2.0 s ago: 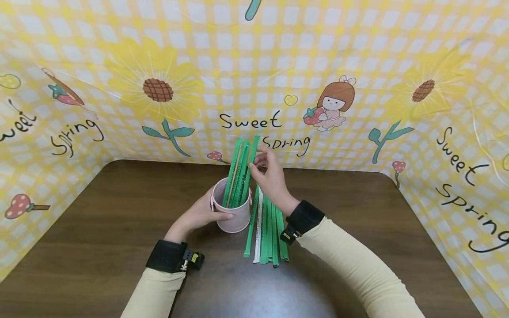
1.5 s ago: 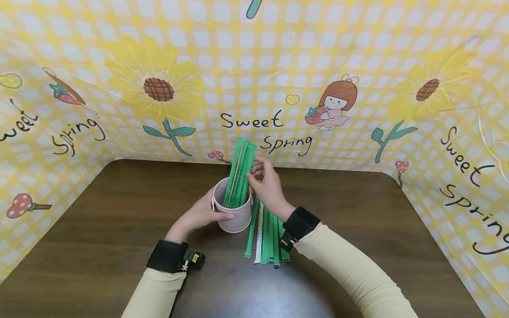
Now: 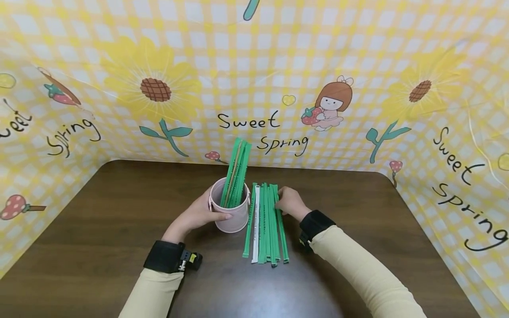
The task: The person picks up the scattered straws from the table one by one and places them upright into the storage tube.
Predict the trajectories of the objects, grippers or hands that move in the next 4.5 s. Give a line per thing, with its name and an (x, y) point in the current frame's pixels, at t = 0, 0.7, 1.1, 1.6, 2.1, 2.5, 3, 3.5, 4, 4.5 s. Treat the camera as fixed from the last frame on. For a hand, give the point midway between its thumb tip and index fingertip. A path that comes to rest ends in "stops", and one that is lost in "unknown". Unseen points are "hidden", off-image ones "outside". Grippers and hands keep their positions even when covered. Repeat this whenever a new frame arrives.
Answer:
green wrapped straw: (282, 223) (287, 213) (284, 184) (267, 139) (257, 151) (253, 157) (251, 161) (244, 173) (242, 179) hidden
right hand: (269, 199) (275, 187) (276, 157) (270, 122) (256, 133) (251, 141) (248, 148) (241, 160) (239, 166) (265, 186)

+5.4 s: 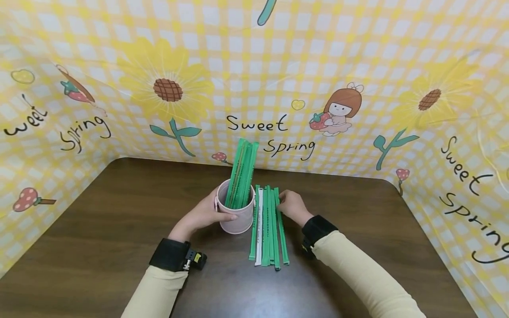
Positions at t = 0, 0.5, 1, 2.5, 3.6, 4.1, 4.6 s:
green wrapped straw: (282, 225) (283, 226) (287, 225) (259, 171) (251, 179) hidden hidden
right hand: (271, 201) (272, 206) (274, 202) (254, 157) (247, 174) (268, 199) (269, 206)

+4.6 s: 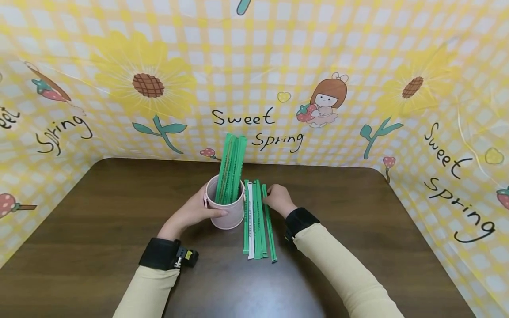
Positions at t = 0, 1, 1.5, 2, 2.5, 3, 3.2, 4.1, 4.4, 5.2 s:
green wrapped straw: (269, 223) (271, 222) (270, 222) (274, 209) (264, 136) (240, 172) (239, 173) hidden hidden hidden
right hand: (259, 200) (259, 199) (256, 199) (262, 184) (270, 117) (238, 153) (240, 158) (254, 191) stops

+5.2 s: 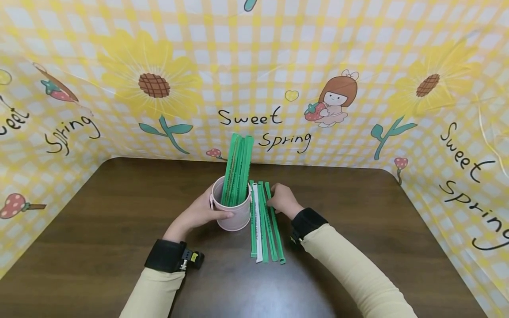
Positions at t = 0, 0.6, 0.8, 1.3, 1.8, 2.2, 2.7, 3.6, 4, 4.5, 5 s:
green wrapped straw: (274, 222) (280, 205) (282, 190) (276, 152) (259, 144) (250, 167) (248, 175) hidden hidden hidden hidden
green wrapped straw: (268, 222) (268, 222) (268, 222) (268, 222) (268, 222) (268, 222) (268, 222) (268, 222) (269, 222) (274, 222) (279, 166)
right hand: (262, 196) (269, 176) (272, 162) (274, 126) (258, 126) (246, 155) (243, 164) (257, 187) (257, 197) (262, 201) (272, 141)

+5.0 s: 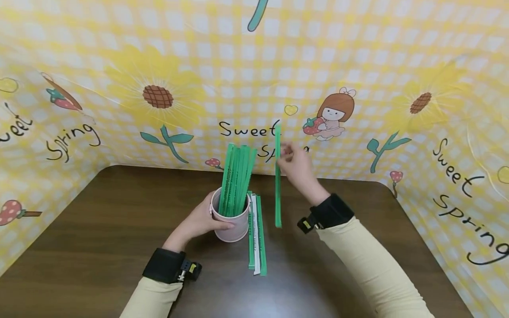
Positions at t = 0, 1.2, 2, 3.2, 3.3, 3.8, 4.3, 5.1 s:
green wrapped straw: (278, 177) (247, 184) hidden hidden hidden hidden hidden hidden
green wrapped straw: (261, 235) (261, 235) (266, 234) (270, 153) (264, 156) (251, 177) (246, 185) hidden
right hand: (271, 152) (242, 171) (253, 205) (272, 133) (266, 136) (248, 158) (242, 168) (247, 205)

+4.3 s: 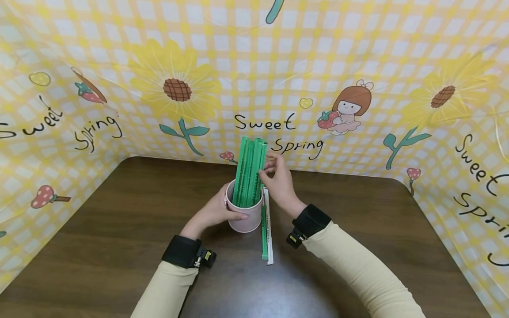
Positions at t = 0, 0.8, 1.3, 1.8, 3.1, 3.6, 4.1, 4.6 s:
white wrapped straw: (269, 225) (268, 225) (273, 225) (280, 221) (265, 162) (259, 174) stops
right hand: (256, 162) (260, 198) (261, 203) (266, 198) (262, 141) (254, 158) (261, 164) (256, 194)

